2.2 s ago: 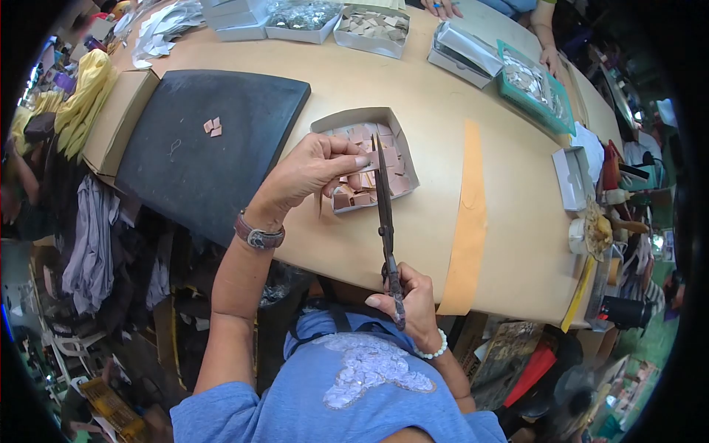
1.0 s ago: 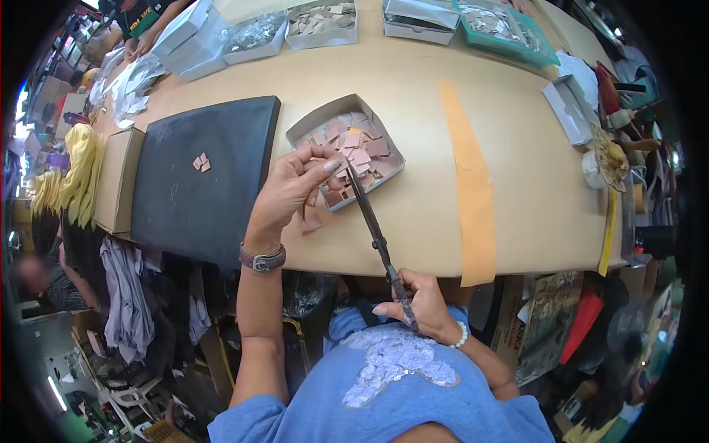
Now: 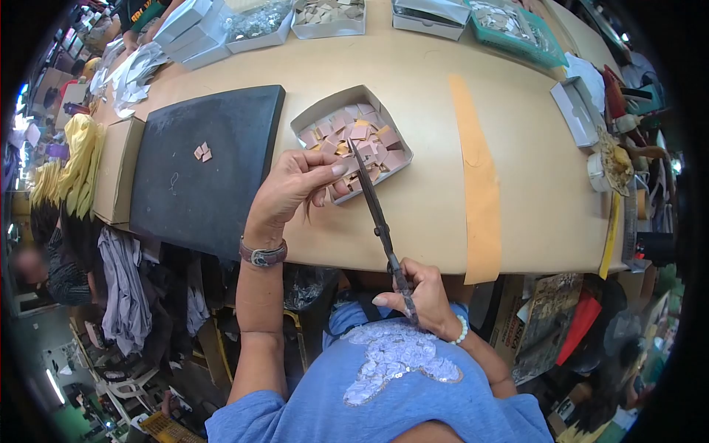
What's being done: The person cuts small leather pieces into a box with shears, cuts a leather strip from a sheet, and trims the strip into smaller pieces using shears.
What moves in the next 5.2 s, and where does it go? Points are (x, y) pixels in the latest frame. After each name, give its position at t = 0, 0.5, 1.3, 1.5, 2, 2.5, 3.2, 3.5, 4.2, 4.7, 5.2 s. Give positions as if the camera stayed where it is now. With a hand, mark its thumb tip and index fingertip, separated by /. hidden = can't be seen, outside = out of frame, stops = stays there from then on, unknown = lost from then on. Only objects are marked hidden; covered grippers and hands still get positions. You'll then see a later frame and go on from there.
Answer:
left hand: (342, 165)/(347, 168) (339, 166)/(343, 168) (342, 169)/(346, 165) (333, 170)/(338, 173) (340, 166)/(345, 169) (340, 164)/(345, 169) (349, 162)/(350, 151) (339, 167)/(342, 170) (341, 167)/(347, 170) (341, 165)/(347, 166) (348, 161)/(352, 154)
right hand: (371, 301)/(406, 292) (374, 289)/(405, 293) (373, 304)/(402, 300) (372, 307)/(402, 299) (366, 305)/(402, 295) (370, 291)/(400, 294) (368, 310)/(394, 300) stops

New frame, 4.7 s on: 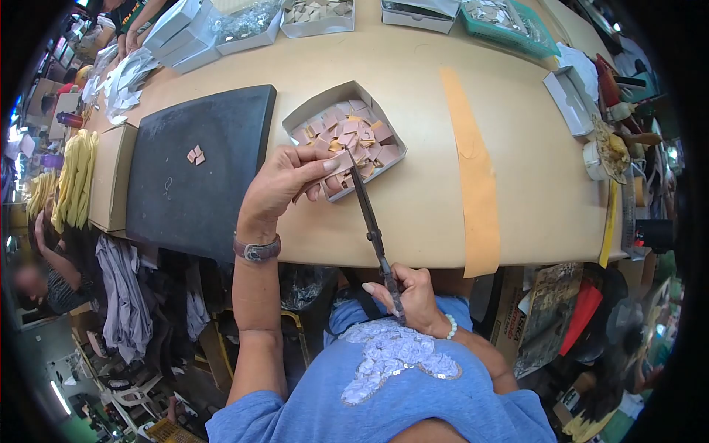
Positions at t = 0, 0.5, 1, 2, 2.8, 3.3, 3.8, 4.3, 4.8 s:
left hand: (333, 161)/(340, 163) (340, 157)/(345, 151) (329, 168)/(336, 167) (325, 167)/(335, 163) (325, 167)/(333, 164) (330, 169)/(338, 166) (337, 157)/(336, 146) (334, 161)/(337, 157) (334, 169)/(338, 168)
right hand: (365, 289)/(394, 293) (364, 302)/(392, 295) (363, 306)/(392, 294) (361, 299)/(392, 292) (363, 306)/(392, 294) (363, 293)/(394, 290) (364, 308)/(390, 294) stops

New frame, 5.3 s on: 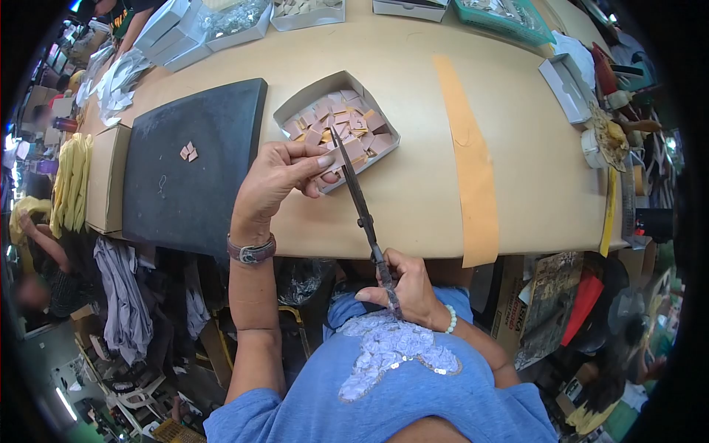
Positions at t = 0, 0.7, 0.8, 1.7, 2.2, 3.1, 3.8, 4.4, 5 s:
large dark metal shears: (366, 221) (367, 223) (371, 224) (366, 224) (363, 223) (363, 225) (360, 224) (352, 211) (350, 207)
left hand: (326, 157)/(332, 154) (322, 152)/(328, 149) (324, 150)/(328, 144) (324, 153)/(326, 149) (327, 154)/(320, 141) (326, 152)/(314, 133) stops
right hand: (354, 297)/(388, 282) (360, 279)/(391, 282) (360, 286)/(389, 285) (355, 297)/(383, 282) (354, 296)/(384, 281) (360, 278)/(389, 283) (354, 301)/(388, 285) (344, 290)/(375, 276) (340, 269)/(369, 273)

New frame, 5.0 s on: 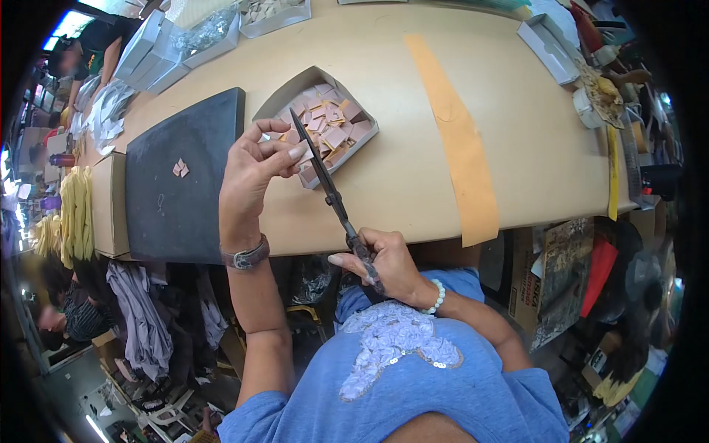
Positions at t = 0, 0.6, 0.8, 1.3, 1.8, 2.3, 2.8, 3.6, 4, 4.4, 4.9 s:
large dark metal shears: (335, 199) (464, 182) (484, 192) (517, 214) (497, 312) (497, 300) (484, 266) (476, 243) (476, 240) stops
left hand: (299, 148)/(287, 131) (326, 149)/(327, 120) (312, 124)/(316, 100) (469, 209)/(466, 177) (473, 217)/(465, 208) (480, 192)/(480, 182) (472, 190)/(462, 164) (475, 182)/(466, 145) stops
right hand: (332, 262)/(364, 263) (433, 236)/(447, 243) (456, 235)/(465, 245) (493, 254)/(498, 264) (494, 353)/(508, 353) (492, 349)/(499, 343) (472, 325)/(481, 315) (457, 307)/(471, 295) (457, 304)/(470, 295) (456, 304)/(469, 294) (452, 299)/(467, 296)

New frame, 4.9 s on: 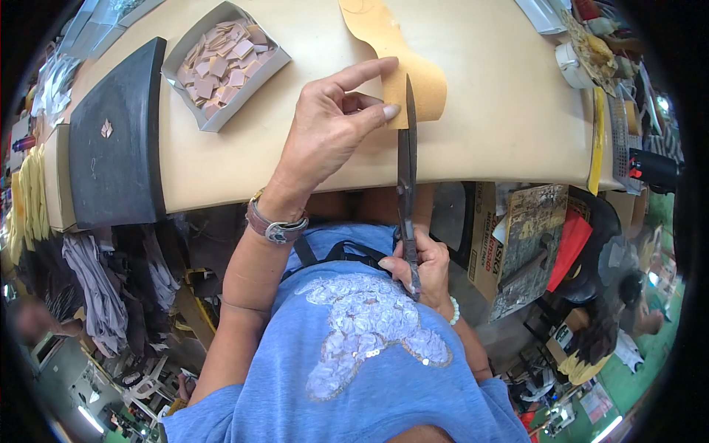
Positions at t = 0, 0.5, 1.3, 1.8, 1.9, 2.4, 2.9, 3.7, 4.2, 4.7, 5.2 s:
large dark metal shears: (405, 190) (400, 196) (398, 180) (396, 185) (395, 185) (395, 169) (392, 173) (394, 161) (393, 166) (395, 166) (398, 173)
long orange leather sheet: (401, 53) (394, 45) (401, 49) (400, 51) (402, 49) (413, 56) (408, 50) (414, 45) (410, 44) (415, 52) (412, 60)
left hand: (398, 113)/(389, 66) (388, 92)/(381, 53) (389, 128)/(383, 68) (386, 82)/(371, 41) (385, 84)/(375, 40) (391, 115)/(377, 52) (389, 103)/(372, 37) (388, 105)/(375, 32) (389, 83)/(374, 22) (385, 87)/(375, 20) (387, 96)/(377, 25)
right hand: (376, 264)/(400, 260) (369, 271)/(396, 264) (366, 254)/(391, 254) (367, 253)/(390, 255) (367, 256)/(390, 254) (361, 248)/(390, 245) (360, 244)/(387, 250) (358, 242)/(388, 238) (359, 235)/(385, 242) (357, 239)/(388, 234) (358, 232)/(385, 239)

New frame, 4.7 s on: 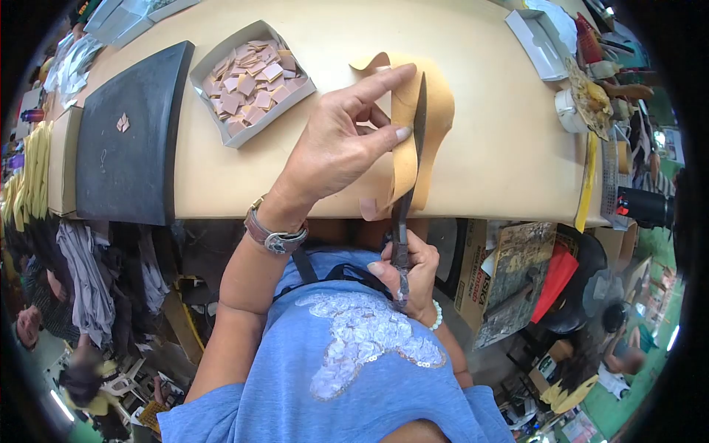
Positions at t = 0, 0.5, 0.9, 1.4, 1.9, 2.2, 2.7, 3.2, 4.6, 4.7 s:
large dark metal shears: (402, 202) (403, 208) (401, 201) (410, 197) (409, 198) (403, 199) (410, 194) (412, 193) (407, 186) (404, 184)
long orange leather sheet: (433, 104) (429, 111) (420, 112) (404, 119) (403, 127) (395, 126) (413, 149) (412, 129) (405, 133) (401, 131)
left hand: (406, 135)/(403, 71) (406, 142)/(404, 76) (402, 104)/(394, 51) (408, 138)/(406, 70) (407, 144)/(411, 76) (402, 97)/(394, 48) (416, 138)/(413, 66) (423, 134)/(418, 66) (419, 112)/(413, 51) (414, 104)/(408, 47)
right hand: (364, 264)/(390, 262) (364, 258)/(386, 266) (360, 261)/(384, 267) (364, 259)/(387, 257) (366, 254)/(386, 264) (363, 257)/(384, 267) (370, 250)/(390, 256) (370, 248)/(388, 258) (368, 239)/(387, 251) (370, 240)/(383, 252)

